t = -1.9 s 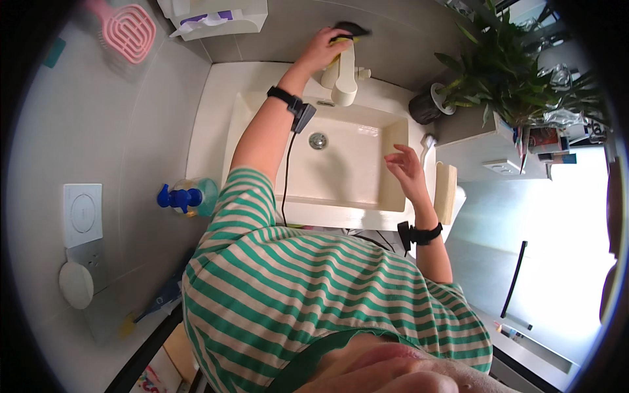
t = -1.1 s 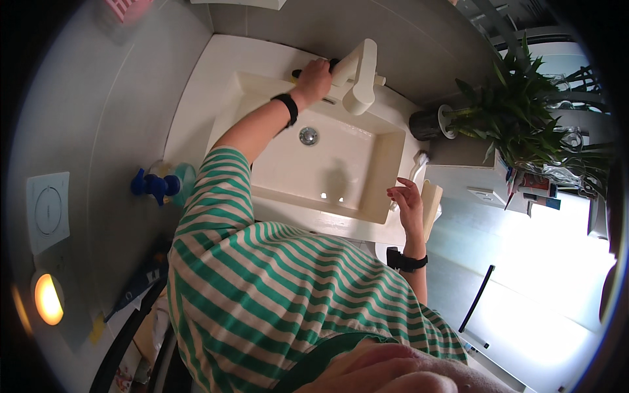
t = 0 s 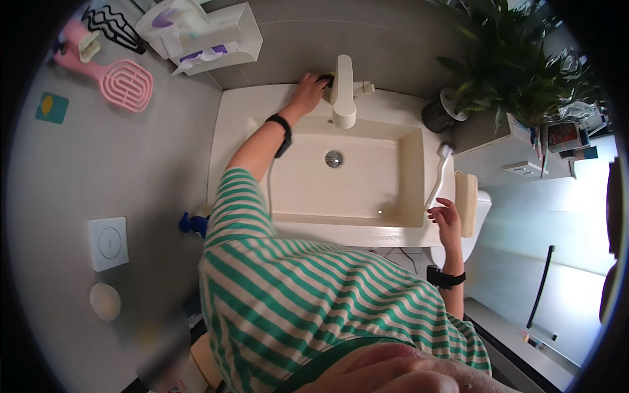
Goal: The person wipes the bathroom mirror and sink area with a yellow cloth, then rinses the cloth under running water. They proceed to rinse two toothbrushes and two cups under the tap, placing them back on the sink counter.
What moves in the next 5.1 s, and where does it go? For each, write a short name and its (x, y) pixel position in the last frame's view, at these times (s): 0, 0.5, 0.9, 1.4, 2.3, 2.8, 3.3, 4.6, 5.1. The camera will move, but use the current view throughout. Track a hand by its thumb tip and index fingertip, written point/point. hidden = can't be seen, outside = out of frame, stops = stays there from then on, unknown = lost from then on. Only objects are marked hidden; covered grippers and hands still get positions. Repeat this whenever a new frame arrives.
yellow and gray cloth: (325, 80) (274, 86) (305, 93) (329, 171) (335, 151) (322, 160) (323, 141) (359, 147) (332, 144)
cream faucet handle: (368, 87) (368, 87) (368, 87) (361, 88) (391, 96) stops
left hand: (322, 92)/(328, 85) (271, 98)/(269, 94) (298, 111)/(297, 105) (333, 157)/(338, 158) (333, 144)/(335, 140) (310, 163)/(309, 152) (295, 130)/(290, 129) (345, 171)/(336, 151) (326, 128)/(330, 130)
right hand: (435, 211)/(437, 200) (440, 219)/(441, 209) (440, 197)/(442, 187) (371, 89)/(364, 74) (365, 155)/(369, 136) (339, 132)/(342, 133) (341, 140)/(343, 133) (365, 115)/(364, 112) (337, 158)/(335, 143)

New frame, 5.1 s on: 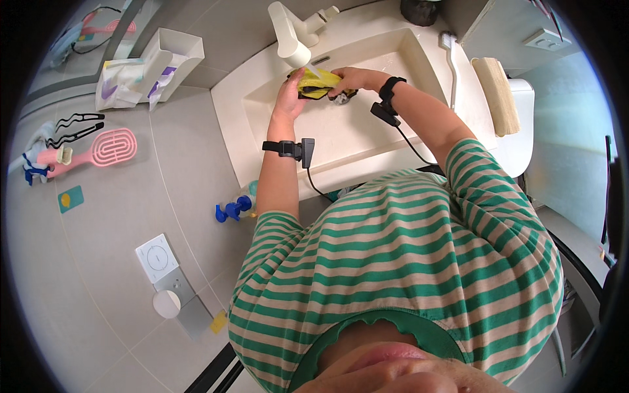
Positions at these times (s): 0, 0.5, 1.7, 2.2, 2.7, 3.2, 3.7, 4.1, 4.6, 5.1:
yellow and gray cloth: (319, 84) (321, 83) (325, 79) (328, 81) (337, 89) (325, 83) (339, 81) (337, 80) (342, 77) (351, 73)
left hand: (302, 72)/(310, 71) (312, 70)/(327, 71) (322, 76)/(317, 65) (328, 90)/(317, 78) (334, 97)/(332, 72) (334, 93)/(328, 84) (337, 86)/(336, 72) (344, 95)/(337, 89) (334, 87)/(327, 73) (341, 80)/(338, 59)
right hand: (331, 93)/(326, 80) (314, 87)/(320, 81) (323, 96)/(315, 79) (325, 69)/(318, 80) (333, 103)/(333, 100) (334, 86)/(337, 79) (345, 92)/(347, 88) (345, 85)/(343, 72) (335, 24)/outside (347, 91)/(337, 63)

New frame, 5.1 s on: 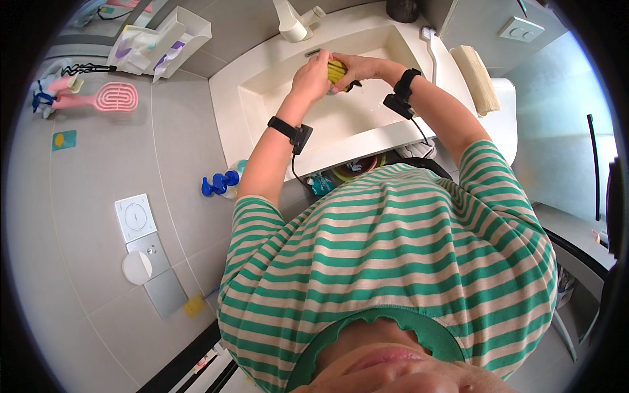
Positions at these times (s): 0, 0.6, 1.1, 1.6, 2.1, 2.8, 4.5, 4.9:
yellow and gray cloth: (337, 73) (347, 69) (323, 60) (325, 85) (341, 89) (329, 93) (261, 115) (206, 96)
left hand: (328, 79)/(326, 59) (327, 62)/(339, 45) (331, 72)/(327, 69) (336, 86)/(328, 85) (335, 115)/(311, 81) (316, 110)/(312, 96) (260, 109)/(263, 96) (176, 122)/(187, 80)
right hand: (333, 88)/(325, 64) (333, 78)/(338, 76) (329, 59)/(327, 53) (320, 67)/(316, 63) (344, 100)/(341, 74) (342, 71)/(333, 60) (279, 156)/(264, 130) (395, 100)/(393, 64)

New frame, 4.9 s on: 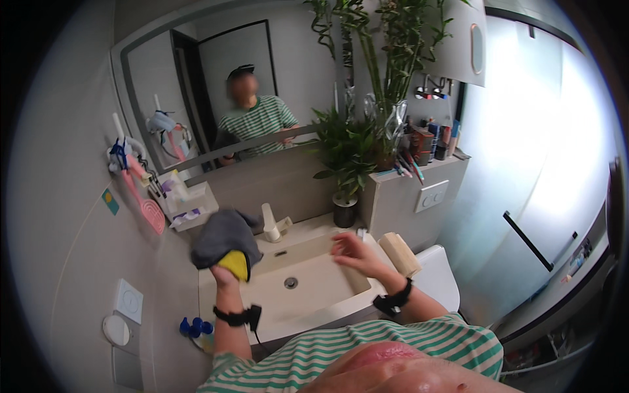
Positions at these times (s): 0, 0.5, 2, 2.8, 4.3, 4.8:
yellow and gray cloth: (227, 244) (244, 92) (306, 26) (219, 42) (286, 64) (231, 99)
left hand: (203, 249)/(219, 228) (255, 100)/(251, 84) (305, 20)/(308, 11) (262, 37)/(244, 25) (311, 60)/(302, 47) (243, 95)/(229, 91)
right hand: (335, 260)/(333, 240) (461, 249)/(468, 238) (526, 256)/(532, 253) (504, 234)/(512, 231) (493, 231)/(497, 226) (498, 242)/(501, 238)

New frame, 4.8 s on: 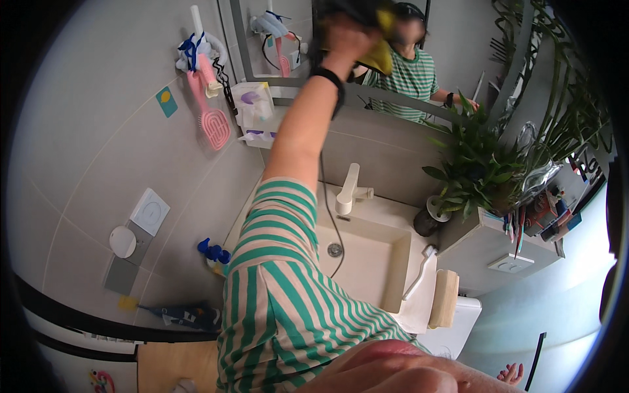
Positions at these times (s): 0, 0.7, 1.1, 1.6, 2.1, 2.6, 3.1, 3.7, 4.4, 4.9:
yellow and gray cloth: (362, 28) (309, 61) (462, 94) (332, 79) (385, 89) (392, 6) outside (480, 86) (466, 99) (481, 55)
left hand: (378, 30)/(362, 18) (337, 48)/(317, 41) (485, 115)/(488, 93) (351, 82)/(344, 61) (406, 106)/(405, 83) (404, 4)/outside outside (481, 77)/(482, 70) (467, 90)/(475, 87) (491, 65)/(500, 53)
right hand: (516, 365)/(521, 363) (518, 360)/(523, 356) (516, 375)/(522, 372) (515, 361)/(521, 358) (510, 359)/(516, 356) (506, 384)/(512, 382) outside outside outside outside

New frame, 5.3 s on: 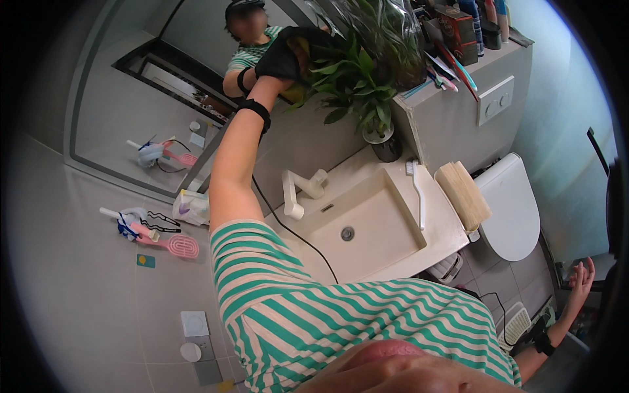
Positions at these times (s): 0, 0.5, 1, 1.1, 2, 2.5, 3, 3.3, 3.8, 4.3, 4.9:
yellow and gray cloth: (295, 61) (279, 92) (222, 123) (220, 138) (280, 166) (171, 14) outside outside outside outside (97, 159)
left hand: (298, 64)/(298, 48) (293, 89)/(299, 70) (219, 110)/(223, 103) (201, 117)/(211, 110) (263, 181)/(275, 149) (169, 20)/(148, 17) outside outside (110, 33)/(91, 39) (195, 20)/(178, 6) (99, 156)/(97, 172)
right hand: (583, 266)/(589, 257) (586, 271)/(592, 262) (580, 229)/(585, 216) (568, 207)/(571, 190) (402, 234)/(383, 190) (569, 207)/(582, 180) (599, 235)/(610, 222) unknown

